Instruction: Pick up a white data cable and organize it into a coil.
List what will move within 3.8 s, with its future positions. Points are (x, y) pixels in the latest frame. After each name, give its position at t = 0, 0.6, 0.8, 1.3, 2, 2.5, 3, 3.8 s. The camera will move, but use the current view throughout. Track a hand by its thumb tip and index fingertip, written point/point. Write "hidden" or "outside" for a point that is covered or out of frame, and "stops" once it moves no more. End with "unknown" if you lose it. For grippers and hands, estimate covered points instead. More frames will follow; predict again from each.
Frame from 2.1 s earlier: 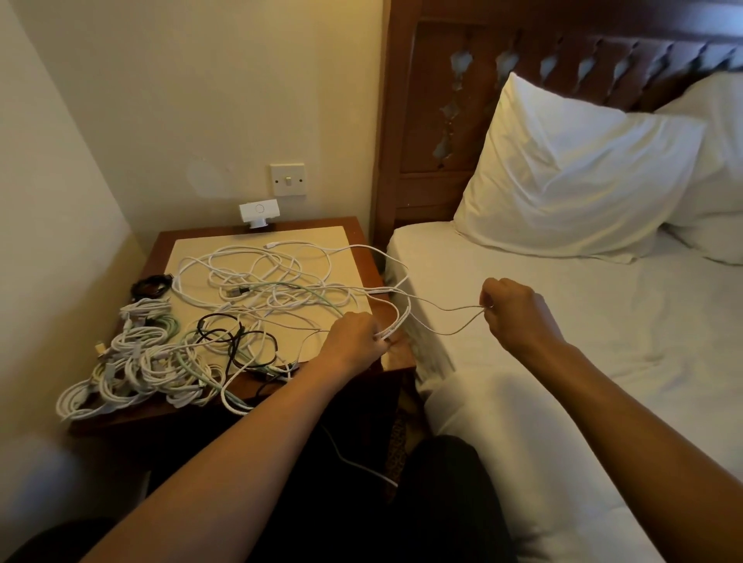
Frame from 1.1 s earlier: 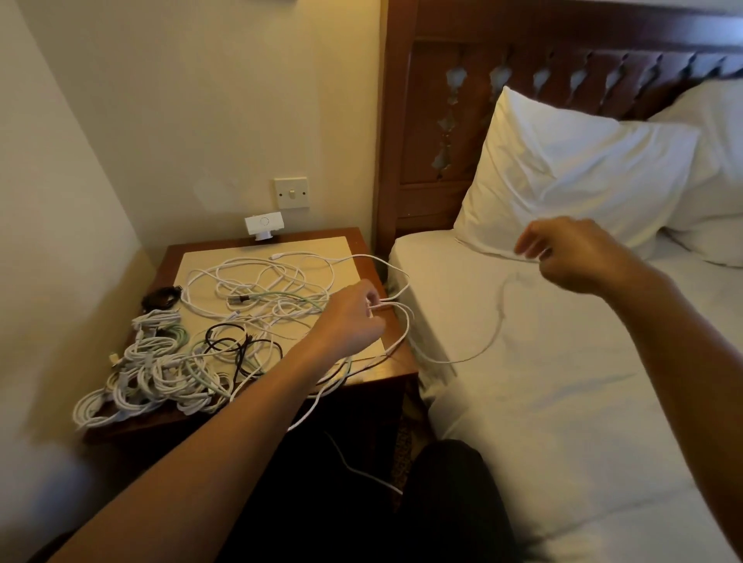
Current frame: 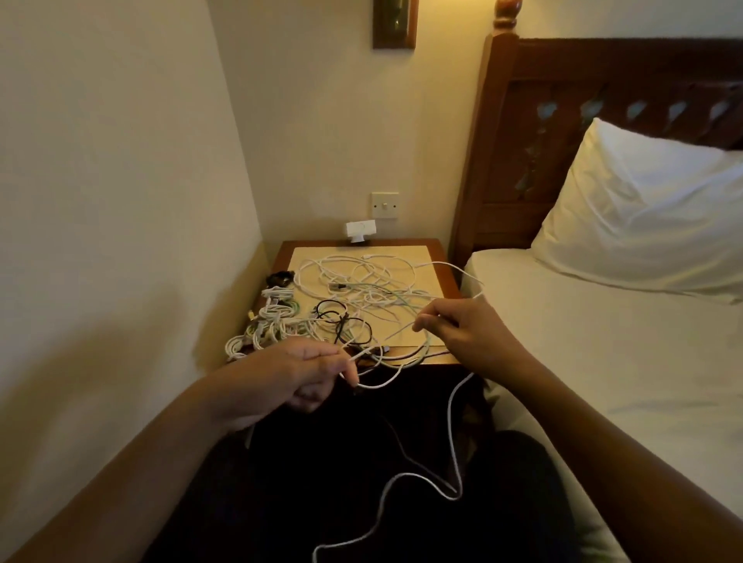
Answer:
white data cable: (424, 348) (331, 338) (366, 346) (424, 377) (334, 430) (359, 390) (369, 396) (347, 403)
left hand: (344, 361)/(351, 387) (156, 266)/(183, 270) (242, 306)/(269, 308) (322, 376)/(345, 379) (299, 357)/(308, 327) (329, 384)/(362, 388) (345, 402)/(367, 424) (311, 417)/(311, 449)
right hand: (420, 315)/(412, 326) (440, 403)/(440, 417) (451, 428)/(440, 405) (435, 417)/(379, 374) (342, 452)/(332, 468) (376, 377)/(364, 388) (380, 372)/(375, 380) (395, 379)/(389, 385)

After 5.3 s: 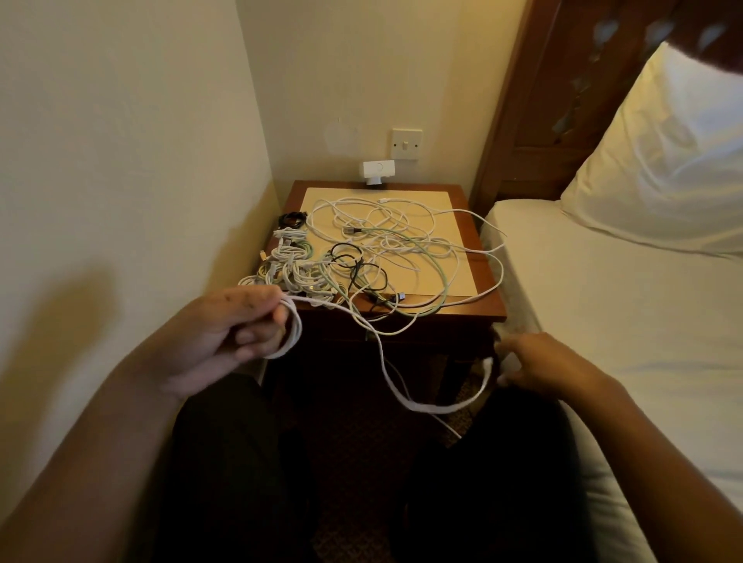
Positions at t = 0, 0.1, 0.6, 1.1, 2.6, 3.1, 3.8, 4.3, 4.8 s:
white data cable: (308, 319) (345, 339) (328, 311) (328, 325) (376, 372) (386, 377) (314, 329) (356, 370) (375, 377)
left hand: (287, 296)/(284, 328) (330, 319)/(328, 348) (314, 270)/(346, 265) (304, 287)/(332, 322) (367, 345)/(384, 372) (379, 355)/(396, 359) (300, 307)/(308, 314) (343, 349)/(355, 353) (360, 366)/(384, 376)
right hand: (500, 376)/(492, 356) (479, 361)/(452, 326) (351, 391)/(332, 401) (412, 336)/(395, 332) (402, 362)/(388, 358) (387, 373)/(372, 367) (424, 371)/(410, 362) (400, 381)/(386, 367) (404, 382)/(391, 366)

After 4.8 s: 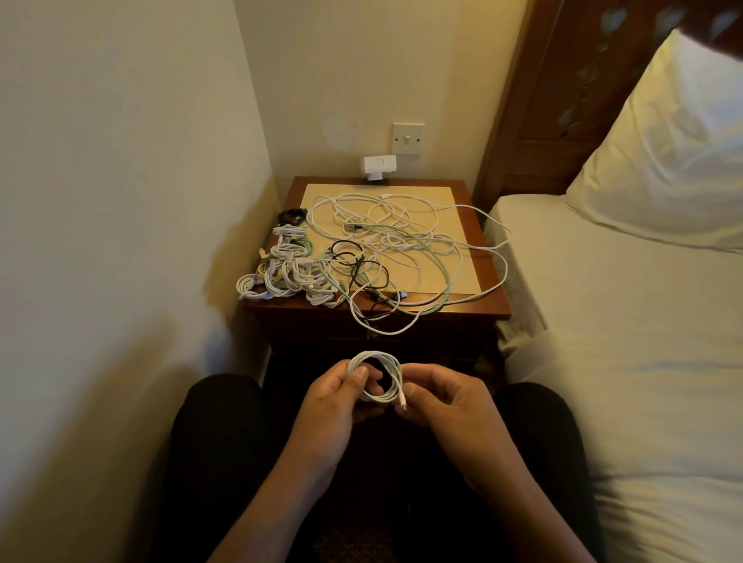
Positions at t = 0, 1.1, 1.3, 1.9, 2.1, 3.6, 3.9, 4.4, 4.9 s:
white data cable: (376, 377) (388, 377) (383, 365) (304, 229) (297, 237) (284, 228) (284, 228) (284, 228) hidden
white USB data cable: (381, 322) (381, 322) (381, 322) (381, 322) (381, 322) outside outside (438, 126) (391, 242)
left hand: (361, 368)/(386, 377) (371, 374)/(374, 373) (368, 362)/(371, 360) (297, 226)/(295, 219) (299, 225)/(297, 226) outside outside (357, 116)/(357, 122) (383, 168)/(388, 165)
right hand: (406, 384)/(392, 368) (404, 367)/(400, 354) (399, 355)/(395, 345) (411, 263)/(405, 250) (390, 260)/(392, 245) outside/(569, 5) (483, 74)/(464, 58) (480, 177)/(463, 199) (363, 264)/(353, 271)

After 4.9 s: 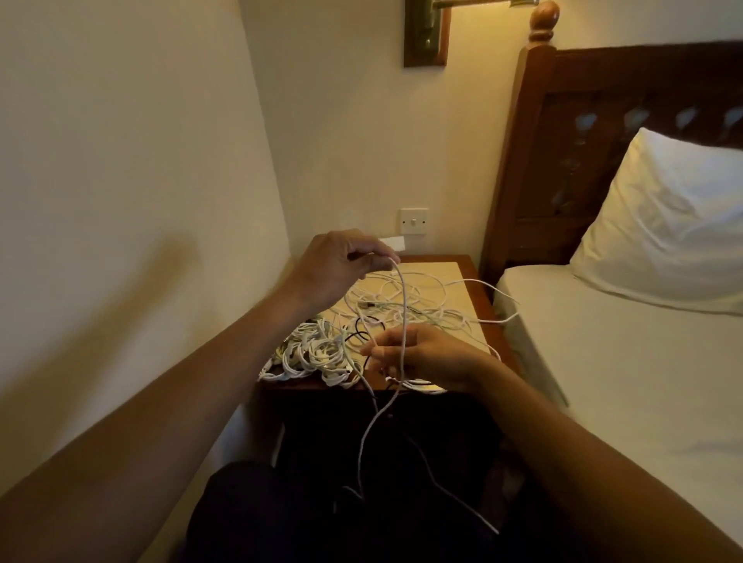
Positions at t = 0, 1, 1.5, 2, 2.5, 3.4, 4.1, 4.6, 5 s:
white USB data cable: (402, 331) (387, 276) (409, 301) (429, 336) (417, 355) (427, 353) (422, 333) (396, 387) (350, 396)
left hand: (391, 263)/(396, 260) (347, 287)/(353, 290) (302, 251)/(308, 277) (312, 281)/(319, 312) (388, 332)/(395, 353) (321, 321)/(331, 351) (256, 308)/(268, 314) (383, 320)/(417, 335) (353, 331)/(368, 309)
right hand: (376, 349)/(366, 354) (416, 265)/(406, 282) (459, 318)/(454, 339) (498, 368)/(491, 376) (425, 347)/(406, 353) (509, 386)/(500, 385) (513, 345)/(490, 368) (397, 345)/(377, 340) (340, 425)/(333, 442)

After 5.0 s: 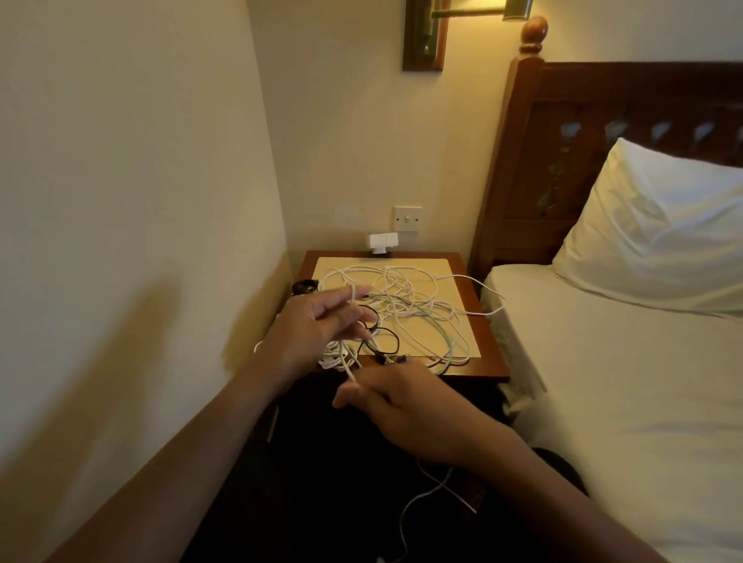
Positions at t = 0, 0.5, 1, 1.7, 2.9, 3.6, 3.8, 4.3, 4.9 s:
white USB data cable: (352, 360) (381, 321) (381, 352) (376, 344) (356, 330) (364, 359) (357, 345) (364, 329) (368, 371)
left hand: (353, 309)/(366, 290) (347, 292)/(380, 303) (376, 324)/(389, 348) (386, 309)/(396, 311) (277, 304)/(280, 325) (361, 329)/(356, 362) (348, 312)/(352, 340) (343, 290)/(371, 294) (362, 352)/(368, 384)
right hand: (343, 385)/(335, 402) (407, 323)/(393, 344) (383, 345)/(383, 358) (380, 363)/(373, 381) (471, 348)/(455, 356) (459, 382)/(450, 381) (445, 415)/(435, 391) (384, 392)/(370, 393) (416, 336)/(404, 337)

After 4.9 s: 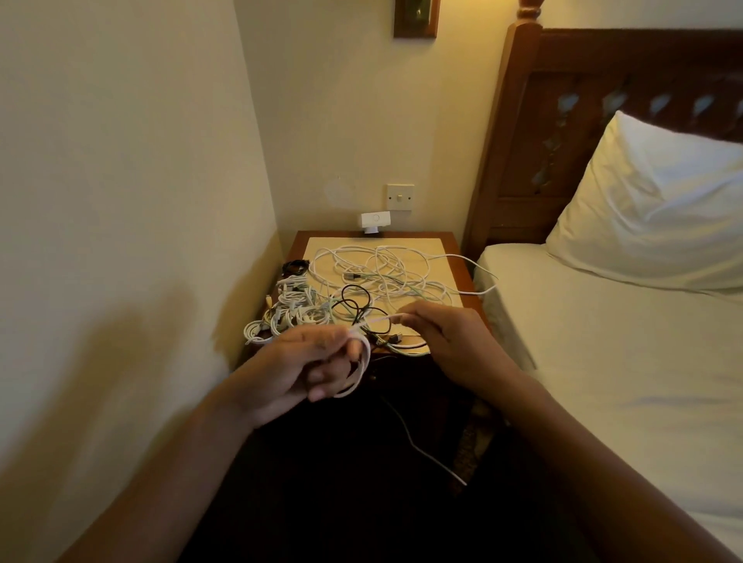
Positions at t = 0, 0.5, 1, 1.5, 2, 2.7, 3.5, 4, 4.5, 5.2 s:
white USB data cable: (358, 351) (368, 350) (370, 361) (322, 346) (377, 351) (385, 355) (387, 409) (394, 405) (382, 409) (383, 411)
left hand: (350, 331)/(357, 364) (348, 319)/(360, 348) (360, 333)/(375, 350) (301, 318)/(310, 344) (353, 337)/(376, 345) (363, 342)/(390, 350) (384, 380)/(397, 398) (384, 395)/(389, 404) (370, 386)/(375, 415) (368, 395)/(383, 367)
right hand: (407, 315)/(395, 316) (400, 348)/(395, 338) (373, 350)/(362, 356) (398, 391)/(388, 400) (399, 363)/(386, 353) (401, 378)/(386, 366) (390, 379)/(394, 376) (400, 381)/(394, 374) (393, 396)/(383, 383) (390, 390)/(379, 377)

